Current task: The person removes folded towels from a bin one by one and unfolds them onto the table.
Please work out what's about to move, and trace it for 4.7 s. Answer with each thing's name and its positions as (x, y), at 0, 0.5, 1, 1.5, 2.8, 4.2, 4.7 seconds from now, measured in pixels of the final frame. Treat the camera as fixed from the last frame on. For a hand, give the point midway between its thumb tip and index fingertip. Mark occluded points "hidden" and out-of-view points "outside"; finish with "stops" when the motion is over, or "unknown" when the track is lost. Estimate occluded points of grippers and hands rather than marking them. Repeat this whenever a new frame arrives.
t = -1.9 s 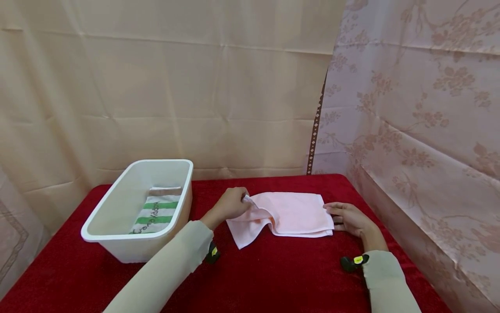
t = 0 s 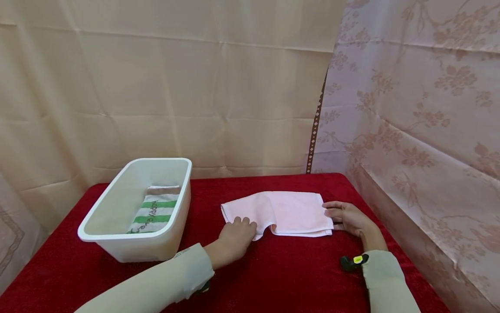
left hand: (248, 237) (238, 222) (231, 234) (233, 230) (227, 204) (222, 202) (222, 209)

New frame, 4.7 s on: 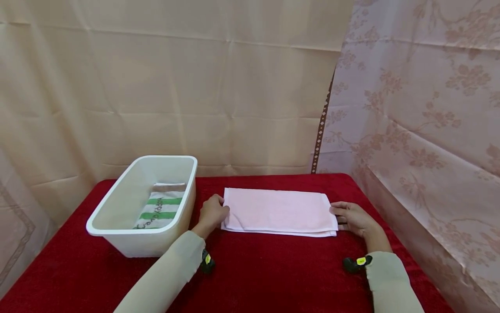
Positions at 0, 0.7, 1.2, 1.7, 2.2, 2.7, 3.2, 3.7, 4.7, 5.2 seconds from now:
pink towel: (279, 211) (279, 211) (279, 211) (278, 211) (278, 211) (279, 210) (281, 209) (283, 210) (281, 227) (279, 229)
left hand: (226, 208) (224, 213) (225, 212) (227, 209) (227, 200) (228, 195) (230, 192) (230, 194) (224, 211) (221, 220)
right hand: (328, 208) (327, 212) (327, 212) (325, 207) (325, 206) (325, 201) (327, 196) (329, 194) (329, 210) (330, 220)

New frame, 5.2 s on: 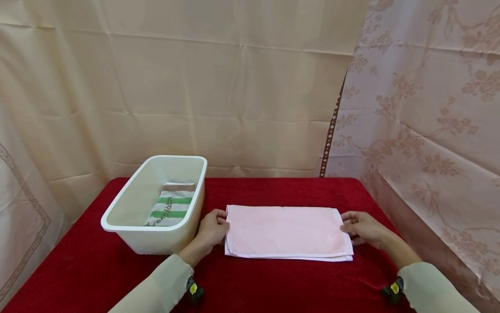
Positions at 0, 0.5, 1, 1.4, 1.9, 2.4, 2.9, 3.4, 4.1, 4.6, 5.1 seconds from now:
left hand: (229, 221) (228, 223) (228, 223) (228, 225) (230, 220) (237, 241) (235, 254) (232, 254) (231, 252) (230, 240) (230, 223)
right hand: (338, 224) (339, 226) (340, 227) (341, 229) (344, 226) (339, 232) (342, 257) (348, 259) (347, 251) (348, 240) (348, 226)

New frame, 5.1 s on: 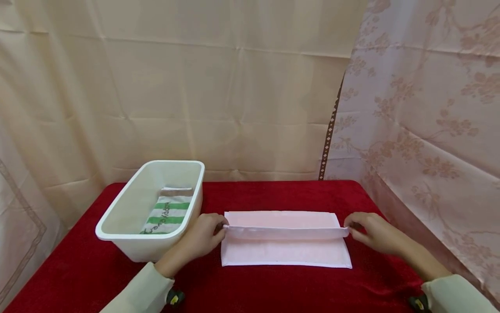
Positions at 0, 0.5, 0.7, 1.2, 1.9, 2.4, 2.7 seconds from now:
pink towel: (284, 237) (285, 234) (285, 232) (285, 228) (283, 224) (283, 221) hidden
left hand: (229, 228) (229, 213) (230, 208) (232, 198) (230, 189) (230, 184) unknown
right hand: (348, 231) (346, 218) (346, 213) (342, 206) (334, 190) (332, 184) unknown

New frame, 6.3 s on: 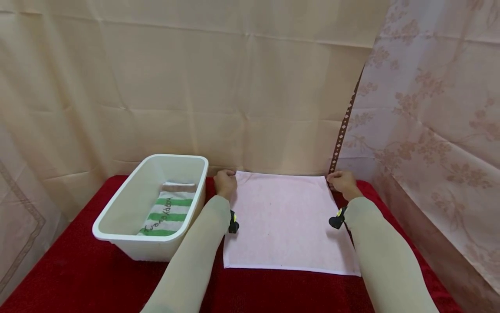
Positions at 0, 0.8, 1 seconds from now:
left hand: (236, 174) (242, 165) unknown
right hand: (329, 178) (321, 162) unknown

